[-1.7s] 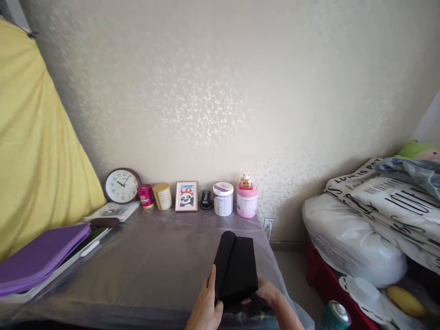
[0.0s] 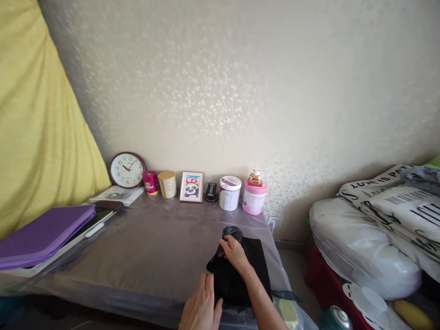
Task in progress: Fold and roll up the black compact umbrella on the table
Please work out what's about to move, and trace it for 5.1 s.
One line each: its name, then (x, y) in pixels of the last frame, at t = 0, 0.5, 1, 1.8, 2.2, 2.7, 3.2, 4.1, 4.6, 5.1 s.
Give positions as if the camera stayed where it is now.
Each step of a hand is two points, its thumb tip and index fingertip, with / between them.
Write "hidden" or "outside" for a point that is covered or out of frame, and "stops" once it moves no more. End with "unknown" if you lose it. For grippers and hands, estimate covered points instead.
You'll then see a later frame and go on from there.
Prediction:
left hand: (216, 296)/(214, 274) (220, 298)/(228, 269) (215, 294)/(226, 267) (212, 303)/(227, 267) (211, 306)/(225, 268) (211, 306)/(223, 268) (214, 301)/(221, 270) (221, 293)/(226, 267) (213, 300)/(225, 266) (210, 300)/(224, 266)
right hand: (222, 240)/(219, 241) (219, 255)/(213, 257) (226, 231)/(222, 235) (263, 256)/(261, 257) (259, 259)/(259, 256) (248, 249)/(247, 252) (226, 234)/(225, 234) (215, 252)/(208, 254) (220, 243)/(216, 246) (234, 225)/(232, 227)

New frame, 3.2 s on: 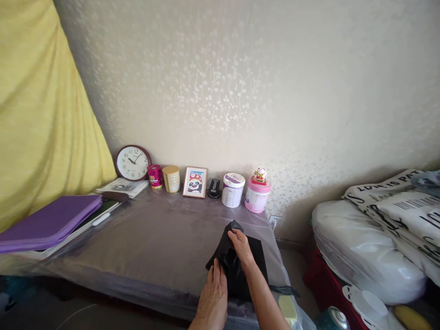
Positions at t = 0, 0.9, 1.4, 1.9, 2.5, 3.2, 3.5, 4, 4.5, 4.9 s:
left hand: (214, 294)/(222, 265) (222, 287)/(228, 262) (214, 293)/(226, 261) (211, 293)/(226, 261) (209, 295)/(225, 262) (210, 296)/(222, 263) (214, 295)/(221, 263) (215, 296)/(221, 270) (221, 291)/(225, 276) (222, 290)/(227, 264)
right hand: (229, 231)/(227, 230) (217, 247)/(211, 249) (223, 238)/(218, 241) (236, 222)/(234, 224) (259, 259)/(259, 260) (251, 245)/(254, 257) (237, 233)/(238, 242) (225, 235)/(225, 234) (219, 238)/(214, 244) (216, 249)/(209, 251)

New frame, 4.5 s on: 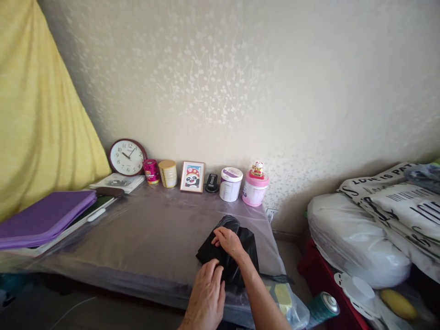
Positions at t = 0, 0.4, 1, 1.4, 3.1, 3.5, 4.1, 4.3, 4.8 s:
black compact umbrella: (229, 253) (229, 252) (229, 253) (230, 252) (235, 253) (236, 257) (239, 256) (237, 256) (235, 251)
left hand: (220, 282)/(223, 268) (220, 281)/(225, 256) (211, 286)/(221, 252) (208, 283)/(216, 250) (221, 275)/(211, 248) (216, 280)/(214, 249) (217, 280)/(217, 249) (216, 280)/(216, 249) (216, 283)/(215, 255)
right hand: (217, 231)/(212, 238) (214, 242)/(207, 244) (224, 225)/(219, 225) (232, 227)/(228, 224) (230, 255)/(228, 253) (243, 270)/(242, 257) (249, 245)/(251, 249) (242, 236)/(245, 242) (220, 232)/(222, 235)

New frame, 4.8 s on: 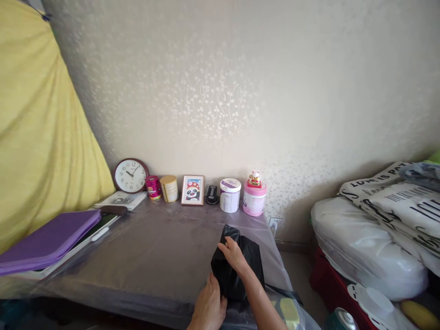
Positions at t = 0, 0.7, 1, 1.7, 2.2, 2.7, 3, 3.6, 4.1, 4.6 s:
left hand: (218, 300)/(216, 269) (222, 301)/(225, 269) (219, 297)/(226, 269) (214, 307)/(222, 265) (214, 302)/(221, 266) (214, 302)/(221, 267) (214, 303)/(221, 267) (214, 302)/(221, 267) (216, 301)/(218, 271) (215, 300)/(211, 276)
right hand: (220, 245)/(222, 247) (213, 253)/(208, 258) (215, 257)/(212, 264) (224, 230)/(221, 235) (262, 246)/(258, 247) (252, 256)/(251, 262) (243, 244)/(241, 247) (246, 247)/(246, 249) (228, 237)/(230, 245) (220, 243)/(221, 240)

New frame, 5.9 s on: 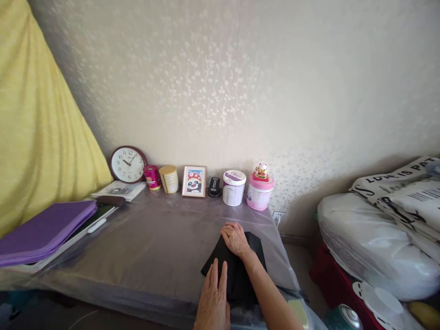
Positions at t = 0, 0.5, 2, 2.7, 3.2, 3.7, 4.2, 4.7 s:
left hand: (218, 307)/(224, 265) (218, 304)/(224, 264) (217, 301)/(222, 264) (218, 304)/(224, 274) (216, 299)/(215, 273) (225, 282)/(228, 272) (222, 282)/(223, 264) (230, 290)/(223, 261)
right hand: (224, 232)/(219, 235) (248, 224)/(245, 223) (256, 241)/(251, 241) (224, 231)/(226, 226) (217, 237)/(221, 228) (214, 246)/(210, 240) (215, 253)/(209, 251) (224, 237)/(218, 234)

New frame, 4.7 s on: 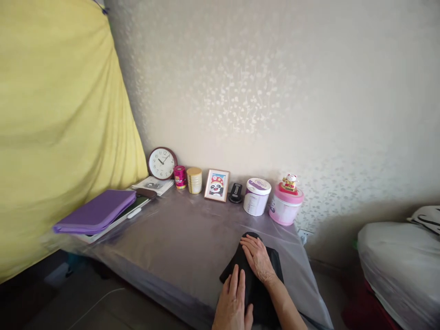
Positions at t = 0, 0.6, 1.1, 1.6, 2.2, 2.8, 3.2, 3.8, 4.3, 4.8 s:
left hand: (249, 305)/(243, 272) (249, 308)/(243, 271) (245, 308)/(243, 272) (245, 305)/(242, 273) (244, 302)/(242, 272) (241, 305)/(243, 282) (242, 302)/(239, 280) (240, 303)/(238, 274) stops
right hand: (245, 247)/(238, 242) (263, 235)/(259, 234) (288, 272)/(282, 274) (280, 266)/(276, 272) (278, 260)/(274, 269) (250, 243)/(250, 240) (243, 244)/(246, 242) (242, 258)/(235, 255) (245, 238)/(240, 234) (266, 246)/(261, 242)

